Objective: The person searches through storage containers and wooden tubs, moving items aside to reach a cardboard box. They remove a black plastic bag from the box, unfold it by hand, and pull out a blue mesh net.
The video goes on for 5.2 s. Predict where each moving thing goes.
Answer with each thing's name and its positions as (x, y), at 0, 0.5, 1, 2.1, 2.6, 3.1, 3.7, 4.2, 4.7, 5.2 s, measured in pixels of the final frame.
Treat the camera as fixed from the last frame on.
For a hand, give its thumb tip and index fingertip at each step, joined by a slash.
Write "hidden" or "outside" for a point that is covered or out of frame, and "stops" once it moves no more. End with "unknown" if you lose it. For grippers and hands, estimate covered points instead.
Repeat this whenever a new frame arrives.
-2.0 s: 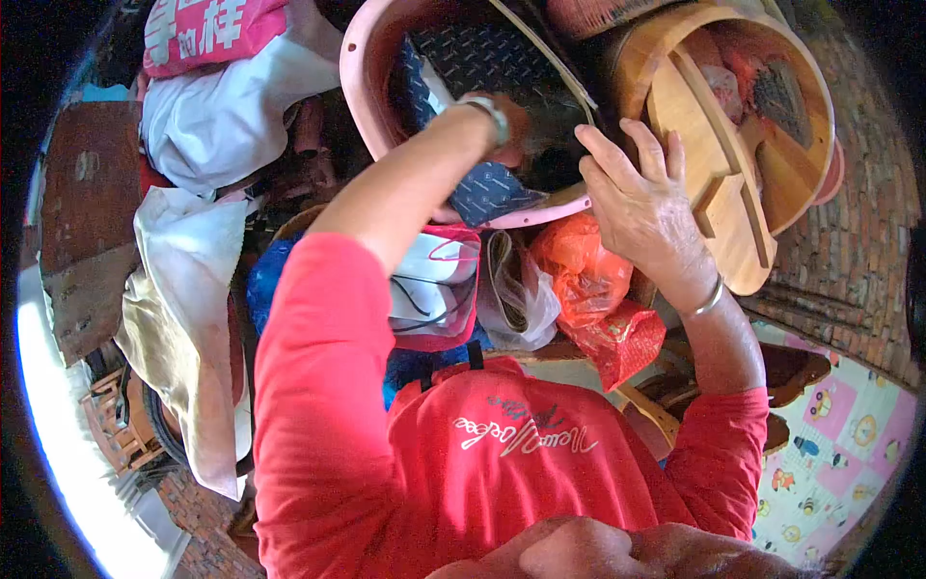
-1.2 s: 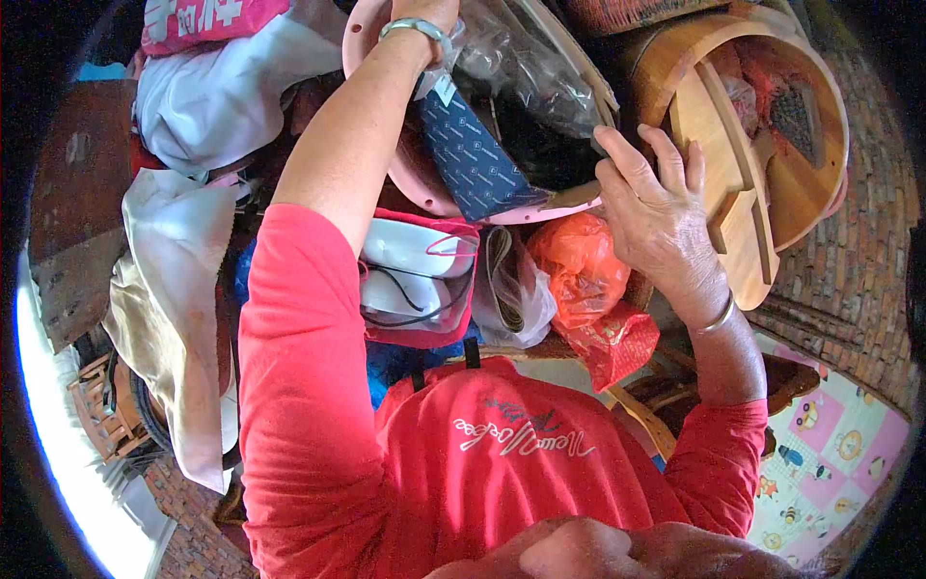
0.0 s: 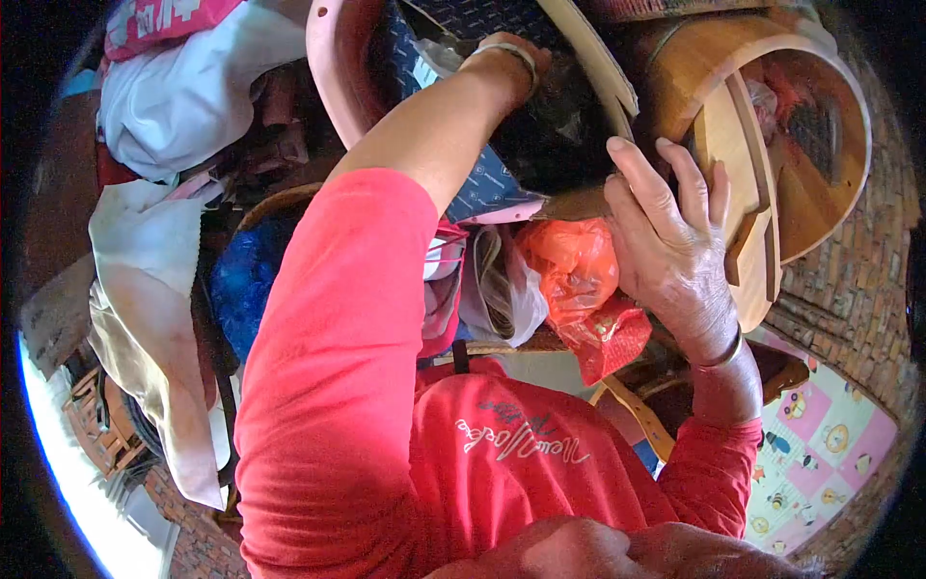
navy patterned box with lid: (499, 109) (499, 109) (499, 109) (499, 109) (499, 109) (499, 109) (435, 94) (409, 121) (441, 99) (492, 170)
clear plastic bag: (550, 94) (513, 70) (518, 49) (491, 59) (491, 59) hidden hidden hidden hidden hidden
brown cardboard box: (611, 80) (611, 84) (622, 88) (627, 71) (629, 73) (602, 33) (604, 12) outside (623, 20) (599, 22)
left hand: (524, 77)/(533, 61) (485, 53)/(518, 37) outside (536, 149)/(539, 138) (532, 131)/(533, 126) (536, 171)/(561, 89) (496, 148)/(493, 101) (585, 137)/(594, 73) (477, 213)/(489, 135) (435, 280)/(420, 227)
right hand: (632, 225)/(622, 191) (631, 223)/(624, 193) (632, 226)/(625, 191) (625, 220)/(620, 182) (626, 218)/(613, 183) (613, 217)/(596, 170) (639, 269)/(640, 215) (684, 287)/(706, 234) (695, 263)/(708, 211) (552, 268)/(569, 222)

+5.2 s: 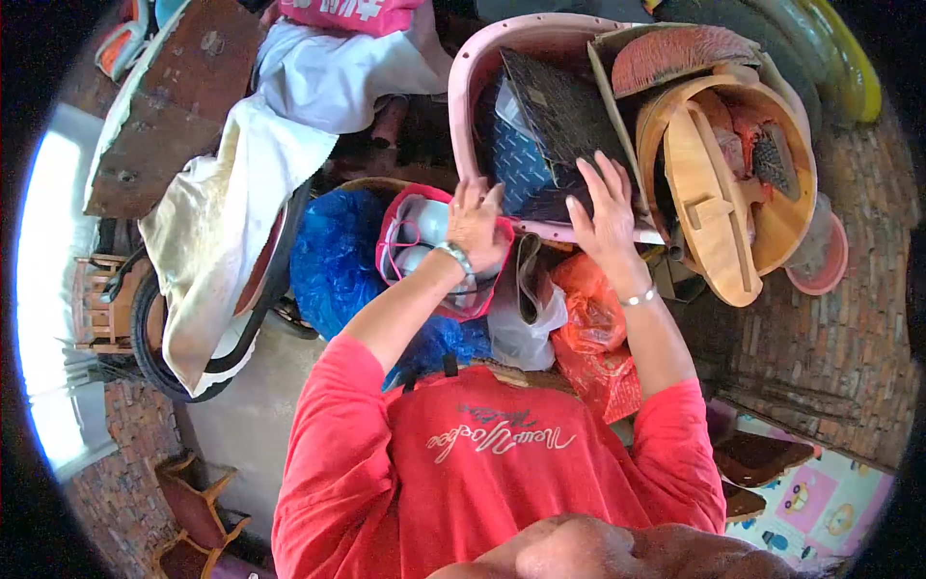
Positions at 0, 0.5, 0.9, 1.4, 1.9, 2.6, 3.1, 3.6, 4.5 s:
navy patterned box with lid: (550, 142) (541, 126) (506, 110) (501, 110) (496, 109) (491, 110) (494, 111) stops
left hand: (495, 229)/(497, 184) (433, 173)/(429, 149) (428, 150)/(422, 147) (430, 136)/(409, 135) (441, 126)/(432, 131) (432, 84)/(428, 80) unknown
right hand: (576, 198)/(587, 162) (526, 146)/(536, 116) (526, 142)/(532, 118) (530, 144)/(538, 125) (523, 137)/(540, 124) (514, 136)/(536, 121) unknown

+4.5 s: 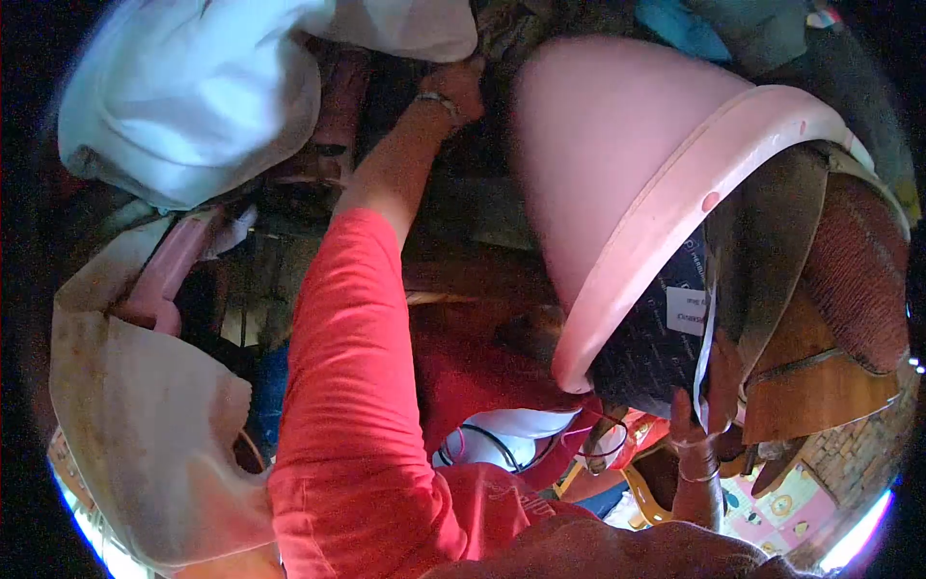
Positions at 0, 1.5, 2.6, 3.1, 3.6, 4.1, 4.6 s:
olive-grey cloth: (509, 32) (546, 40) (503, 72) (488, 75) (495, 88) stops
left hand: (473, 92)/(476, 60) (504, 64)/(516, 54) (509, 158)/(515, 148) (452, 155)/(446, 135) (472, 140)/(459, 135) (412, 111)/(377, 108) (416, 104)/(389, 82)

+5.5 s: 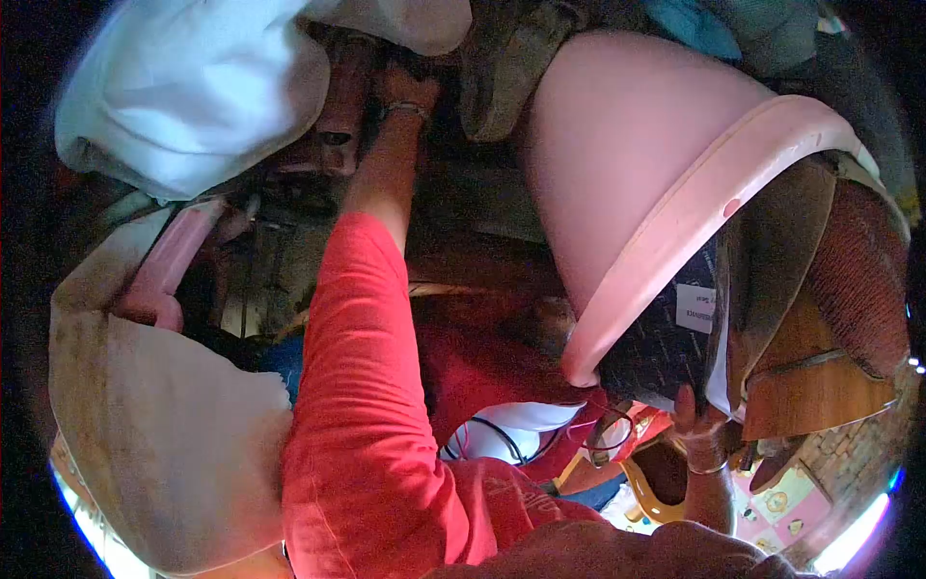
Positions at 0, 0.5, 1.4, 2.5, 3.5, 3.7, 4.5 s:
navy patterned box with lid: (677, 321) (676, 319) (676, 319) (679, 288) (706, 286) (681, 313) (681, 313)
left hand: (424, 79)/(394, 65) (425, 73)/(396, 71) (434, 102)/(424, 93) (472, 143)/(462, 142) (536, 474)/(539, 453) (483, 523)/(486, 508) (471, 473)/(468, 453)
right hand: (686, 385)/(718, 341) (687, 385)/(719, 337) (689, 384)/(720, 335) (685, 378)/(720, 337) (687, 397)/(724, 360) (628, 497)/(662, 497) (586, 483)/(590, 473)

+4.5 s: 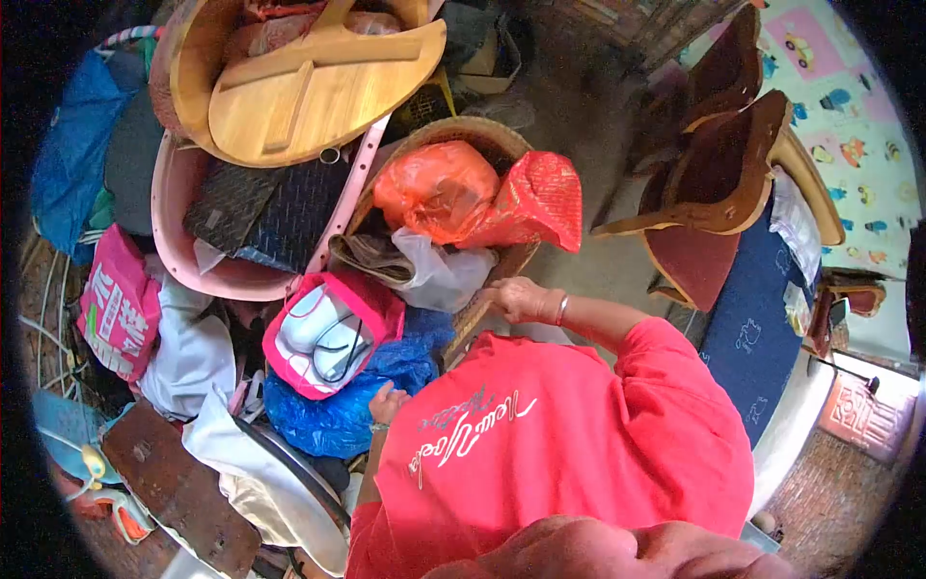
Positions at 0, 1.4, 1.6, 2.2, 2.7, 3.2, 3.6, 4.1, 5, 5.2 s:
teal tote bag: hidden hidden hidden (537, 402) (537, 402) (537, 402) (534, 410) (535, 414) (570, 504) (561, 530)
left hand: (394, 391)/(390, 380) (495, 350)/(489, 344) (526, 338)/(517, 334) (592, 415)/(590, 411) (602, 428)/(595, 429) (584, 433)/(579, 428) (548, 431)/(545, 429) (535, 438)/(530, 437) (572, 517)/(565, 516) (570, 543)/(566, 540)
right hand: (497, 310)/(483, 299) (597, 248)/(595, 248) (589, 239)/(590, 238) (607, 226)/(603, 220) (528, 324)/(517, 322) (443, 511)/(437, 515) (544, 335)/(539, 328) (540, 348)/(536, 336) (537, 349)/(531, 344) (519, 398)/(513, 394)

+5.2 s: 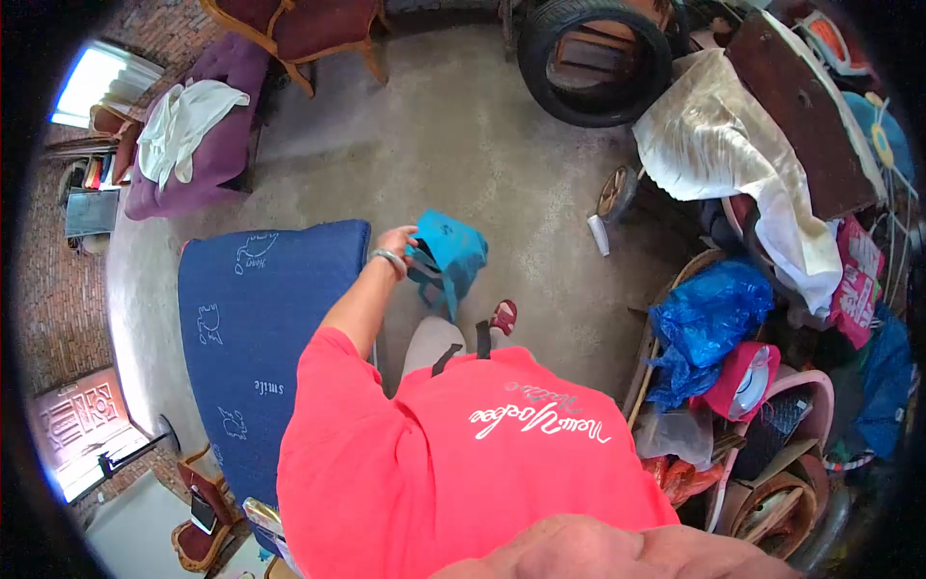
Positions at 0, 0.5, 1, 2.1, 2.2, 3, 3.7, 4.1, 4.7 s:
teal tote bag: (449, 258) (377, 171) (339, 159) (385, 166) stops
long wicker basket holding bags: (687, 384) (687, 384) (687, 384) (687, 384) (687, 384) (664, 400) (652, 403) (646, 411) (662, 413)
left hand: (410, 231)/(415, 228) (332, 147)/(336, 154) (319, 162)/(323, 164) (545, 284)/(541, 281) (558, 285)/(552, 283) (650, 379)/(635, 363) (643, 375)/(636, 367) (643, 364)/(635, 356) (594, 396)/(591, 396)
right hand: (589, 398)/(590, 392) (557, 381)/(561, 380) (512, 363)/(518, 364) (516, 472)/(514, 468) (531, 478)/(527, 474) (611, 481)/(604, 477) (587, 476)/(587, 470) (559, 461)/(562, 464) (665, 557)/(673, 569)

